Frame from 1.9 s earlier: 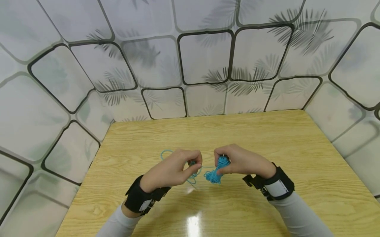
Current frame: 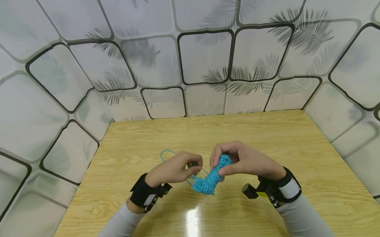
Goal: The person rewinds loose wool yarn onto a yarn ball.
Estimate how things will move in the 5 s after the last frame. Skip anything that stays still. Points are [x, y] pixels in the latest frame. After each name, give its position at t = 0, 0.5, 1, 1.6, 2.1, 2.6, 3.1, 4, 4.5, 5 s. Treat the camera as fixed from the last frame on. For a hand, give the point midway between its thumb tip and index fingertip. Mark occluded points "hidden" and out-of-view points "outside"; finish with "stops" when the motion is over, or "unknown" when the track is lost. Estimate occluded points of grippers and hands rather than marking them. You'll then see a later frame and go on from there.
blue wool yarn ball: [213, 176] [217, 191] [217, 175] [218, 156] [218, 147] [213, 138] [209, 186] [211, 152] [209, 149] [208, 173]
left hand: [200, 170] [197, 159] [196, 158] [200, 166] [203, 176] [209, 186] [197, 158] [204, 176] [210, 175] [205, 165]
right hand: [216, 170] [217, 186] [216, 174] [217, 154] [218, 144] [218, 139] [210, 179] [212, 150] [214, 146] [212, 168]

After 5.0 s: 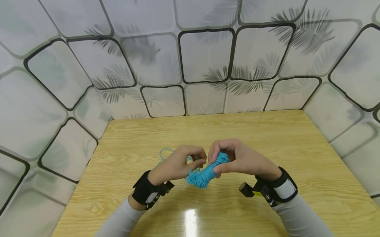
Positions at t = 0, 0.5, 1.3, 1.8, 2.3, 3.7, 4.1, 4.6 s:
blue wool yarn ball: [208, 172] [214, 181] [218, 161] [219, 153] [219, 145] [216, 180] [217, 158] [217, 148]
left hand: [205, 165] [205, 162] [205, 167] [206, 170] [206, 173] [202, 166] stops
right hand: [213, 167] [214, 179] [218, 162] [219, 153] [220, 143] [215, 177] [215, 158] [217, 146]

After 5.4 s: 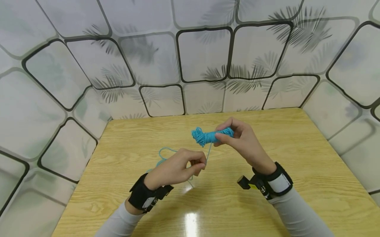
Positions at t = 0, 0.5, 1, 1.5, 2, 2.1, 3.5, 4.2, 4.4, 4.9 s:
blue wool yarn ball: [211, 137] [205, 186] [211, 174] [216, 157] [216, 149] [216, 146] [216, 185] [216, 151] [214, 145] [212, 137]
left hand: [204, 169] [203, 167] [200, 168] [201, 169] [201, 171] [202, 172] [201, 165] [206, 169] [207, 166] [213, 169]
right hand: [217, 134] [207, 177] [210, 174] [215, 156] [216, 146] [216, 144] [214, 182] [214, 151] [215, 144] [218, 136]

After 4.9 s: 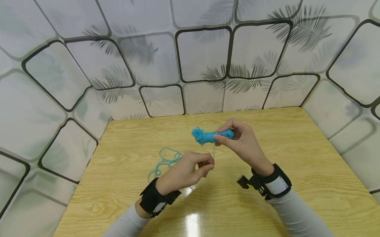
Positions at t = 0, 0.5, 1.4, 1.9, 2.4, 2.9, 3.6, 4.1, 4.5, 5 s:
blue wool yarn ball: [212, 137] [212, 146] [213, 153] [211, 139] [214, 134] [209, 152] [212, 155] [213, 140] [218, 133] [214, 141]
left hand: [213, 169] [212, 161] [205, 157] [206, 159] [206, 161] [204, 155] [202, 158] [204, 164] [208, 170] [210, 172]
right hand: [218, 136] [220, 142] [212, 156] [211, 140] [217, 134] [212, 150] [211, 156] [215, 141] [219, 133] [217, 140]

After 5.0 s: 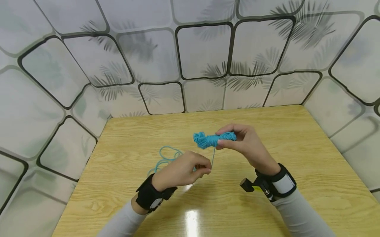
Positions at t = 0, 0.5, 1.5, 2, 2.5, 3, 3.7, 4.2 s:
blue wool yarn ball: [214, 140] [208, 175] [218, 149] [219, 139] [218, 135] [214, 163] [219, 169] [221, 149]
left hand: [211, 171] [204, 159] [205, 167] [207, 172] [212, 178] [206, 160] [204, 155] [206, 163]
right hand: [217, 139] [212, 173] [217, 149] [220, 138] [222, 134] [218, 159] [220, 167] [221, 150]

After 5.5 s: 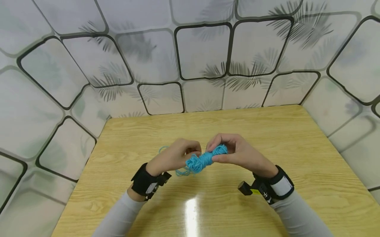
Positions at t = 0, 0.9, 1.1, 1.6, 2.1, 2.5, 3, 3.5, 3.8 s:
blue wool yarn ball: [207, 159] [214, 156] [215, 147] [212, 134] [208, 163] [211, 186] [214, 162] [214, 142] [214, 136]
left hand: [199, 157] [202, 160] [204, 165] [212, 178] [206, 163] [199, 155] [201, 161] [208, 172] [210, 173]
right hand: [212, 156] [214, 156] [215, 147] [216, 134] [213, 159] [212, 180] [215, 161] [217, 141] [219, 135]

